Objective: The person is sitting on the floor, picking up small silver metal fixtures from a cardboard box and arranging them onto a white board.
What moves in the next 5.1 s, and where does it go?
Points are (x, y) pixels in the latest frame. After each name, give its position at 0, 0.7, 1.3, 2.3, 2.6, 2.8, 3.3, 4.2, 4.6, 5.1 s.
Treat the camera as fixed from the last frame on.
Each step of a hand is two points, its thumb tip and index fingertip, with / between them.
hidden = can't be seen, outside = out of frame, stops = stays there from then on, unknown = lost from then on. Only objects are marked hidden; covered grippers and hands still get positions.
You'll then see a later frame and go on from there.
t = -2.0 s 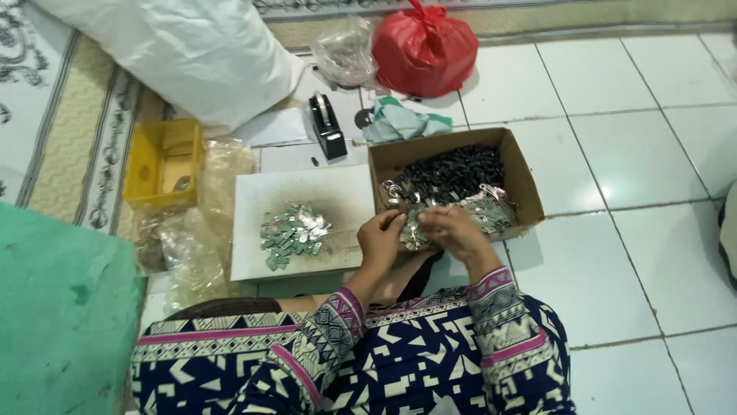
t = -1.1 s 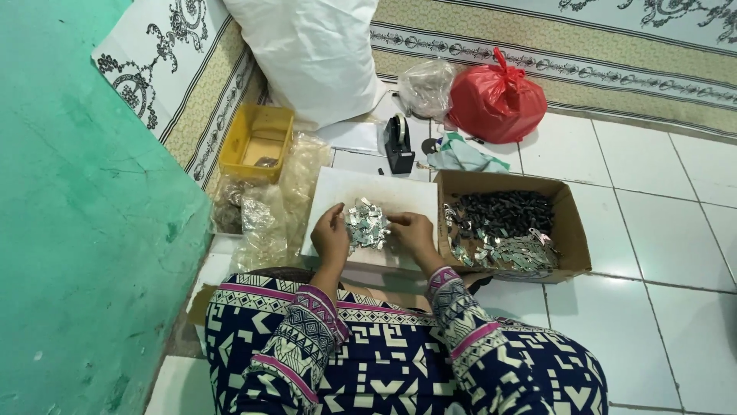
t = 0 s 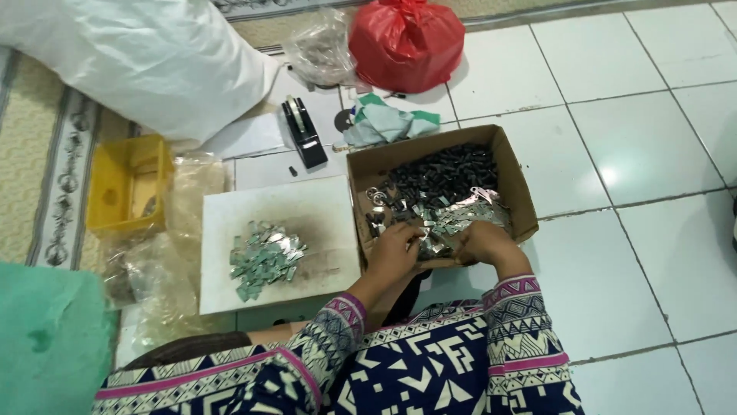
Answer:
bunch of small silver metal fixtures: (432, 240) (428, 218) (426, 216) stops
left hand: (415, 241)/(421, 234) (414, 232)/(413, 224) (418, 234)/(417, 229) (415, 218)/(419, 214) (414, 222)/(416, 222) (417, 223)/(419, 221) (418, 223)/(421, 220) (419, 225)/(421, 216) (418, 225)/(420, 214) (419, 216)/(415, 209)
right hand: (459, 265)/(461, 254) (448, 218)/(445, 220) (442, 217)/(442, 215) (431, 220)/(424, 209) (434, 220)/(430, 210) (434, 220)/(431, 207) (436, 222)/(430, 207) (430, 224)/(429, 211) (427, 225)/(430, 216) (429, 218)/(430, 214)

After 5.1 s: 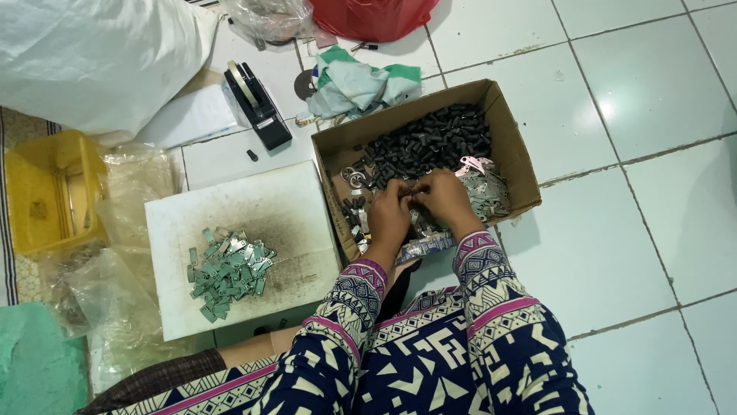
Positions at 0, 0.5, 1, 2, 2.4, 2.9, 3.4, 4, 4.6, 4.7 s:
bunch of small silver metal fixtures: (411, 197) (410, 198) (297, 262) (230, 292) hidden hidden hidden hidden hidden hidden
left hand: (408, 199)/(403, 192) (402, 195)/(396, 183) (300, 270)/(291, 251) (187, 292)/(179, 274) (237, 282)/(231, 267) (400, 233)/(402, 220) (417, 208)/(424, 192) stops
right hand: (419, 199)/(420, 193) (414, 193)/(415, 184) (309, 259)/(312, 239) (285, 256)/(271, 240) (425, 210)/(419, 196) (454, 202)/(445, 190) (457, 199)/(446, 188) (473, 193)/(461, 182) (453, 205)/(443, 188) (455, 207)/(441, 191)

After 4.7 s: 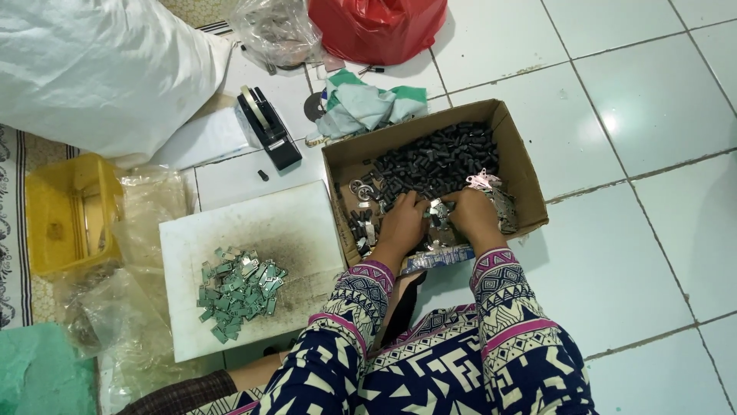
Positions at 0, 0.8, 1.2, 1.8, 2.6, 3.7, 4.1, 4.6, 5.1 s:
bunch of small silver metal fixtures: (438, 211) (434, 214) (434, 210) (429, 198) (413, 199) (407, 199) (408, 200) (402, 208) (275, 306)
left hand: (424, 218)/(425, 205) (423, 220)/(422, 209) (426, 214)/(426, 209) (429, 199)/(425, 188) (402, 193)/(403, 188) (397, 192)/(399, 189) (398, 194)/(399, 190) (390, 213)/(390, 201) (256, 310)/(258, 298)
right hand: (458, 216)/(444, 202) (443, 218)/(436, 209) (441, 213)/(438, 206) (432, 208)/(433, 192) (428, 219)/(427, 209) (421, 200)/(431, 197) (417, 205)/(418, 197) (411, 199)/(414, 185) (298, 303)/(299, 286)

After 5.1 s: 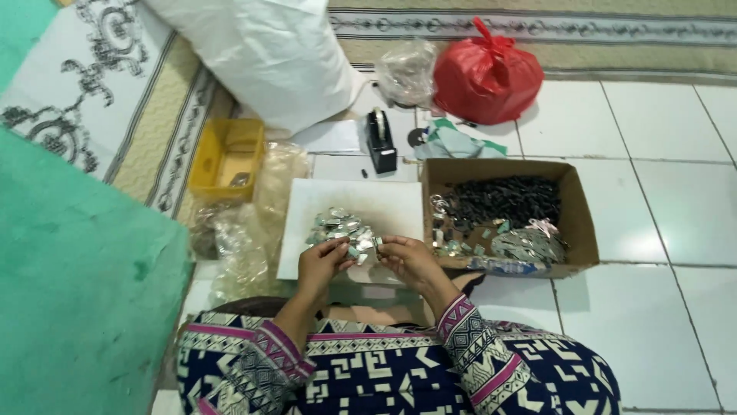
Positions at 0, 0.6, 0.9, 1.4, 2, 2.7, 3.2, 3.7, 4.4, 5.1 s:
bunch of small silver metal fixtures: (360, 248) (333, 238) (329, 242) hidden hidden hidden hidden hidden hidden hidden
bunch of small silver metal fixtures: hidden hidden hidden hidden hidden (472, 230) (467, 237) (467, 232) (466, 226) (467, 210)
left hand: (346, 247)/(346, 241) (314, 231)/(313, 226) (308, 230)/(309, 223) (322, 229)/(322, 222) (471, 234)/(476, 228) (461, 235)/(467, 229) (453, 236)/(457, 230) (457, 235)/(456, 233) (458, 219)/(460, 220) (467, 200)/(463, 203)
right hand: (381, 248)/(380, 240) (353, 242)/(350, 234) (350, 245)/(340, 234) (405, 227)/(399, 217) (510, 235)/(508, 227) (483, 226)/(482, 221) (475, 250)/(476, 238) (474, 249)/(476, 240) (473, 240)/(472, 232) (469, 211)/(471, 206)

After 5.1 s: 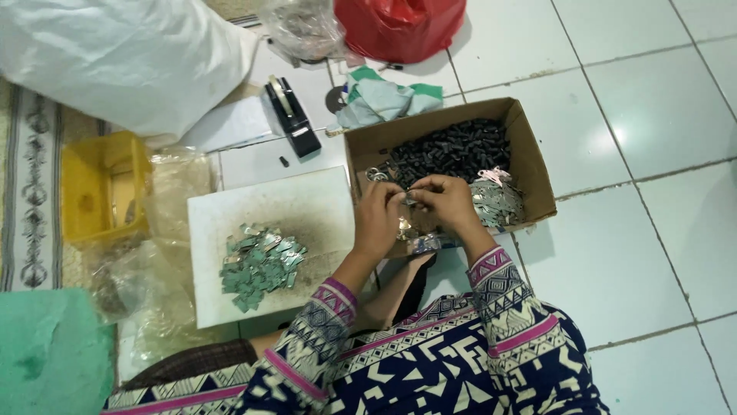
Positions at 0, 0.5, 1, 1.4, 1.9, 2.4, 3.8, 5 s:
bunch of small silver metal fixtures: (408, 198) (293, 266) (268, 264) hidden hidden hidden hidden hidden
bunch of small silver metal fixtures: hidden hidden hidden hidden (413, 240) (411, 228) (416, 227) (424, 210)
left hand: (402, 193)/(399, 195) (266, 271)/(266, 270) (245, 266)/(248, 259) (265, 271)/(265, 263) (401, 239)/(405, 230) (395, 228)/(396, 219) (401, 231)/(401, 220) (433, 218)/(432, 210)
right hand: (414, 196)/(415, 188) (317, 266)/(317, 256) (287, 268)/(275, 250) (390, 227)/(379, 214) (441, 250)/(440, 244) (424, 242)/(428, 233) (418, 243)/(417, 233) (459, 202)/(460, 197)

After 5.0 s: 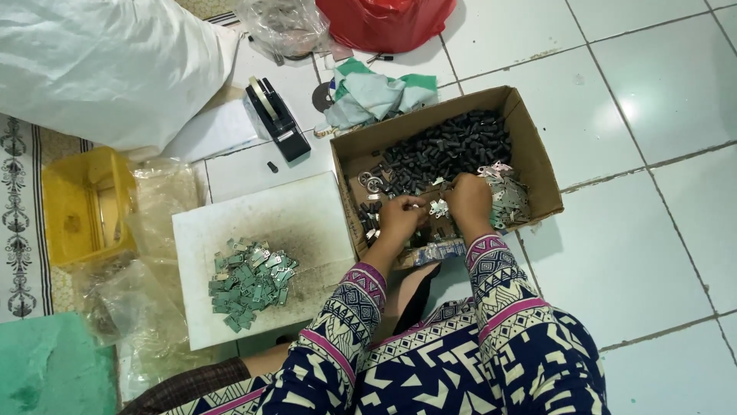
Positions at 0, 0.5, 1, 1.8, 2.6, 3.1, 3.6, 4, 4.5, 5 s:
left hand: (426, 213)/(424, 205) (415, 198)/(418, 193) (407, 192)/(421, 194) (410, 197)/(422, 200) stops
right hand: (453, 194)/(453, 189) (447, 199)/(447, 194) (444, 186)/(443, 176) (449, 192)/(445, 182) (437, 200)/(431, 176) (438, 198)/(428, 175) (437, 195)/(433, 183) (435, 195)/(430, 183) stops

